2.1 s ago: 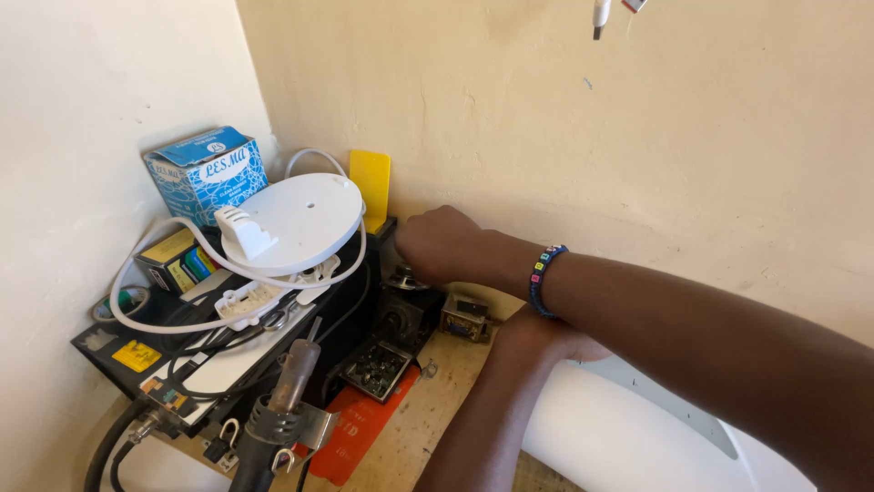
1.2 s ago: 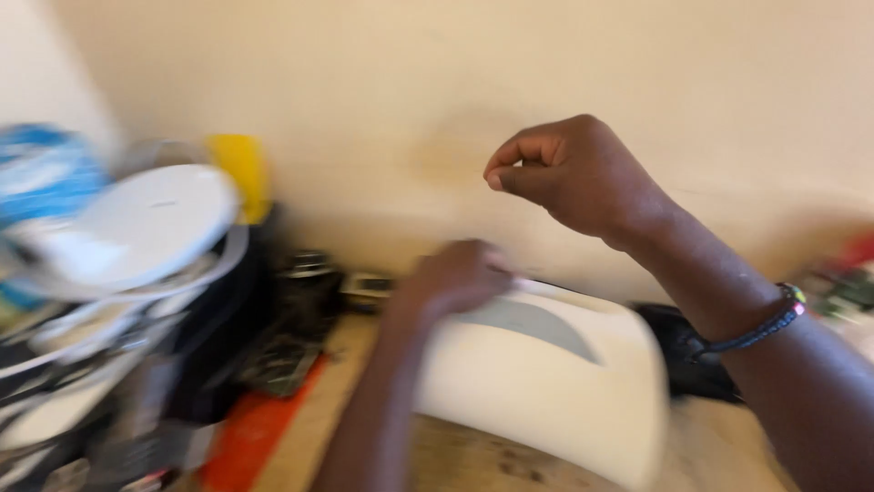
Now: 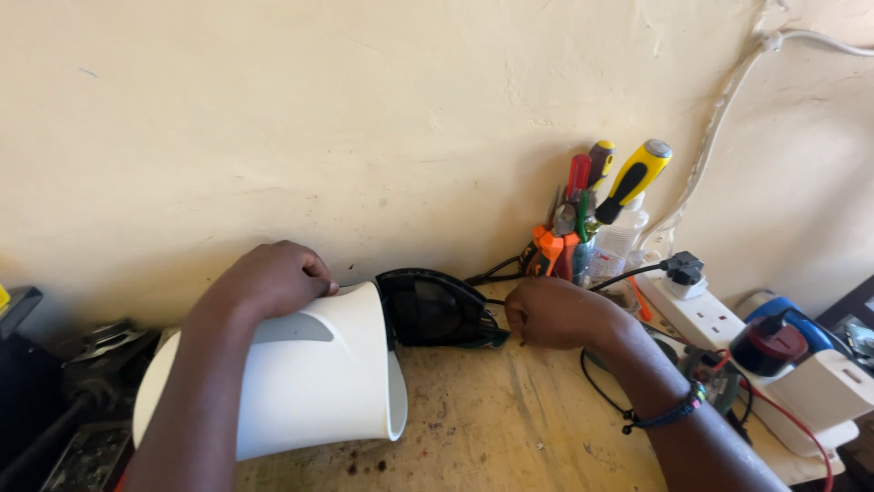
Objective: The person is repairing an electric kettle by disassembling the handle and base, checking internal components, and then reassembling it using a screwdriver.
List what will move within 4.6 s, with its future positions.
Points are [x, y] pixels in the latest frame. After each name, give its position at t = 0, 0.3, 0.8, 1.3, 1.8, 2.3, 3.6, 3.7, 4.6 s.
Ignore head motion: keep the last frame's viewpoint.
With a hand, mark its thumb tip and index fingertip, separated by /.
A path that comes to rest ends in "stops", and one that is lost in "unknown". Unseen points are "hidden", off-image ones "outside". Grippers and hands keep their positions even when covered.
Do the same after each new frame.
white electric kettle with black lid: [287, 372] [294, 365] [312, 351] [311, 350] [312, 352] [312, 350] [312, 353] [311, 353] [318, 352]
left hand: [333, 286]/[329, 299] [332, 277]/[335, 278] [342, 275]/[324, 307] [349, 272]/[336, 302] [347, 273]/[337, 304] [348, 274]/[336, 304] [347, 268]/[346, 292] [347, 270]/[345, 288] [390, 277]/[327, 306]
right hand: [537, 327]/[524, 338] [542, 321]/[530, 328] [577, 288]/[542, 307] [576, 296]/[555, 307] [570, 318]/[564, 329] [574, 319]/[567, 326] [552, 333]/[550, 335] [553, 324]/[557, 325] [567, 320]/[556, 330]

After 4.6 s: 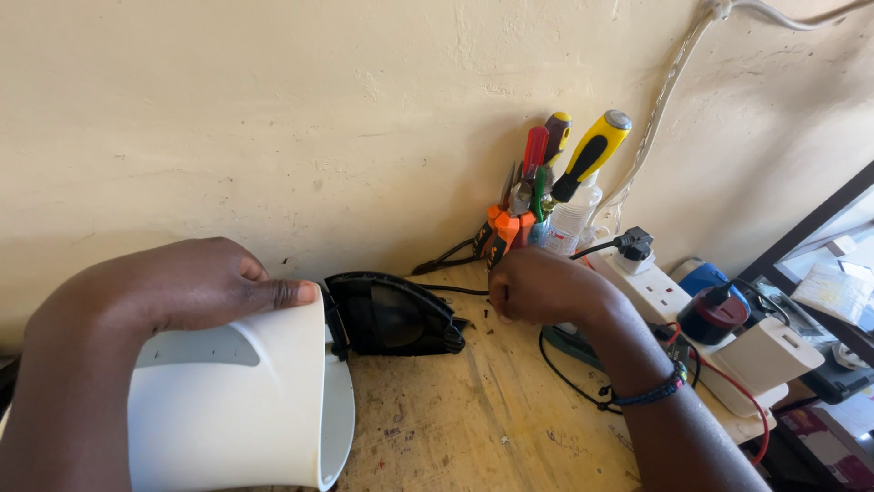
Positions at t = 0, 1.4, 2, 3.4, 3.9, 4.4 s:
white electric kettle with black lid: [225, 394] [206, 405] stops
left hand: [316, 285]/[239, 328] [370, 236]/[381, 233] [372, 242]/[385, 238] stops
right hand: [518, 307]/[507, 318] [379, 221]/[373, 225] [419, 206]/[414, 191] [419, 218]/[417, 208] [417, 220]/[415, 212] [411, 224]/[413, 217]

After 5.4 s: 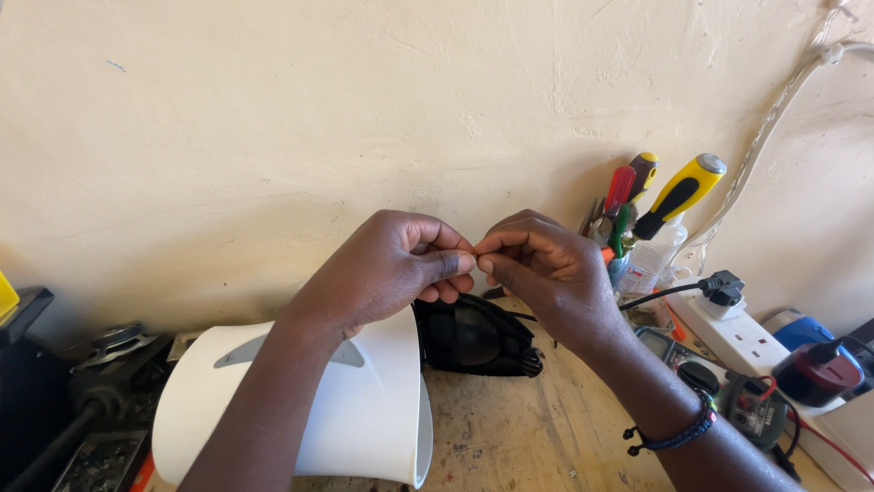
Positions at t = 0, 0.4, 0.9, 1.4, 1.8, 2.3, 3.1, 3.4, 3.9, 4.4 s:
left hand: [470, 262]/[478, 264] [473, 276]/[479, 270] [454, 277]/[464, 275] [444, 275]/[453, 271] [444, 272]/[454, 270] [445, 273]/[454, 273] [447, 274]/[457, 274] [450, 275]/[462, 271] [465, 259]/[483, 253] [483, 263]/[494, 261]
right hand: [483, 258]/[481, 248] [483, 261]/[478, 250] [573, 328]/[566, 332] [604, 333]/[600, 338] [563, 335]/[564, 339] [560, 335]/[561, 341] [557, 344]/[561, 347] [561, 327]/[561, 325] [487, 248]/[489, 239] [494, 253]/[487, 241]

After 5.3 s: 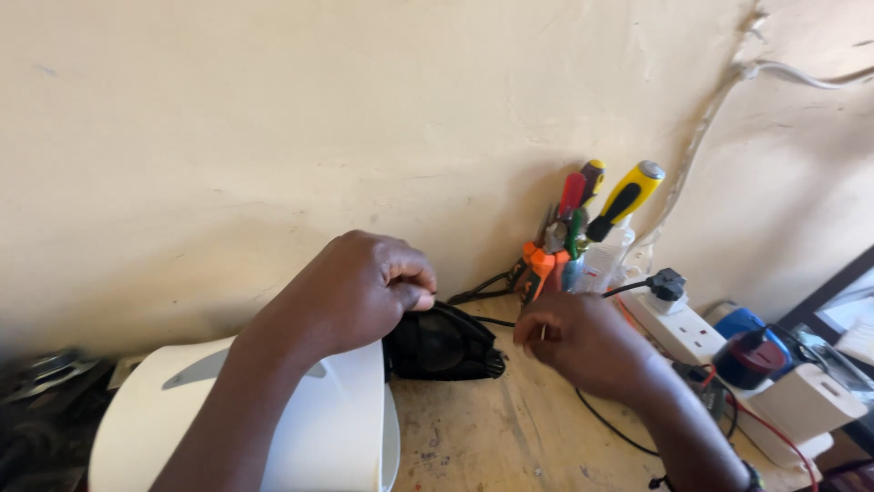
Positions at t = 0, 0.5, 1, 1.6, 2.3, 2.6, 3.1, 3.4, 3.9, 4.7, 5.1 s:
white electric kettle with black lid: [273, 417] [273, 417] [273, 417] [273, 417] [273, 417] [273, 417] [273, 417] [283, 395] stops
red-handled screwdriver: [569, 198] [569, 198] [579, 150] [534, 209] [525, 212] [523, 214] [535, 224] [544, 262] [523, 273] stops
small dark screw: hidden hidden [392, 268] [380, 261] [384, 263] [385, 266] [394, 275] [401, 309] [397, 312] [393, 321] hidden
left hand: [419, 284]/[431, 301] [410, 298]/[428, 315] [379, 275]/[381, 295] [368, 267]/[378, 274] [371, 270]/[379, 279] [373, 273]/[379, 283] [373, 275]/[381, 286] [369, 294]/[386, 301] [370, 304]/[387, 303] [375, 297]/[384, 306] [380, 302]/[384, 309]
right hand: [530, 344]/[523, 343] [556, 226]/[578, 202] [568, 128]/[586, 123] [583, 175]/[598, 167] [575, 177]/[588, 174] [571, 178]/[585, 180] [584, 189]/[600, 189] [598, 229]/[612, 229] [571, 244]/[584, 244] [565, 248]/[576, 247] [572, 251]/[586, 249]

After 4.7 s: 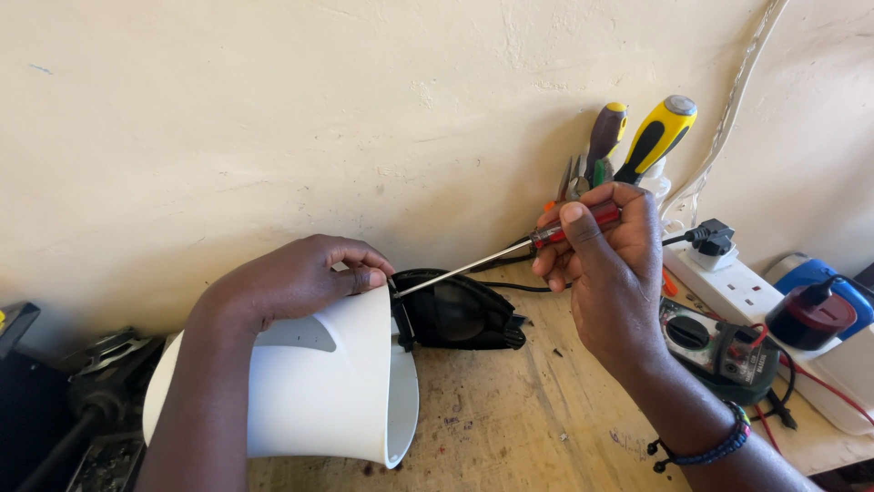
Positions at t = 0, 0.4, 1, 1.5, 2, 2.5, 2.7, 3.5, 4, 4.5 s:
red-handled screwdriver: [524, 245] [530, 244] [532, 247] [529, 247] [526, 252] [528, 251] [525, 253] [531, 253] [530, 260] [531, 262]
left hand: [380, 273]/[393, 282] [384, 278]/[393, 284] [385, 278]/[392, 282] [386, 278]/[393, 282] [383, 272]/[390, 283] [390, 274]/[392, 284] [403, 286]/[402, 289] [400, 288]/[394, 301] stops
right hand: [574, 208]/[588, 207] [580, 211]/[597, 207] [581, 214]/[601, 211] [578, 216]/[595, 212] [572, 214]/[592, 214] [572, 218]/[592, 216] [568, 218]/[588, 216] [576, 220]/[596, 218] [575, 227]/[592, 230] [578, 230]/[598, 235]

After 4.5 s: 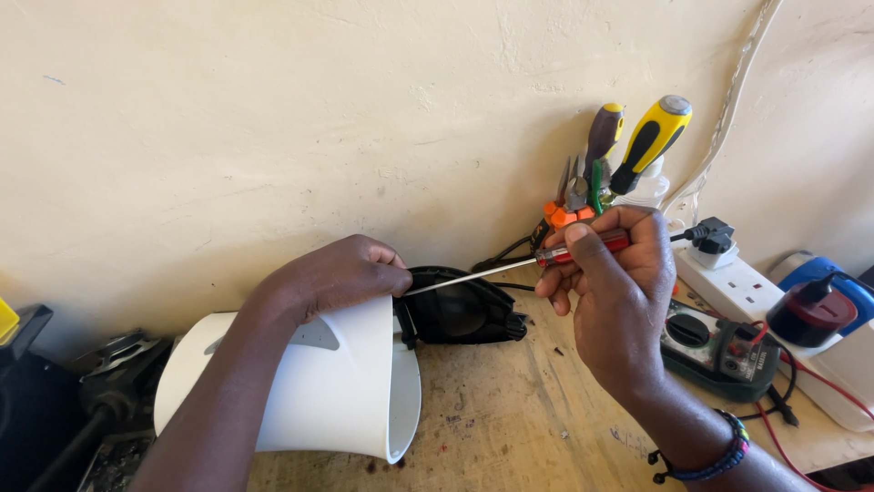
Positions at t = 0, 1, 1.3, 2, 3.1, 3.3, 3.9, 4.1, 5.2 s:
left hand: [402, 283]/[399, 304] [403, 283]/[401, 302] [401, 283]/[400, 303] [401, 282]/[400, 304] [405, 283]/[403, 300] [406, 275]/[410, 291] [407, 274]/[408, 284] [407, 275]/[405, 290] [381, 273]/[398, 279]
right hand: [576, 229]/[596, 234] [575, 232]/[596, 231] [575, 231]/[596, 231] [576, 229]/[600, 231] [574, 225]/[593, 234] [573, 224]/[592, 231] [571, 221]/[585, 227] [565, 219]/[569, 218] [548, 244]/[539, 228]

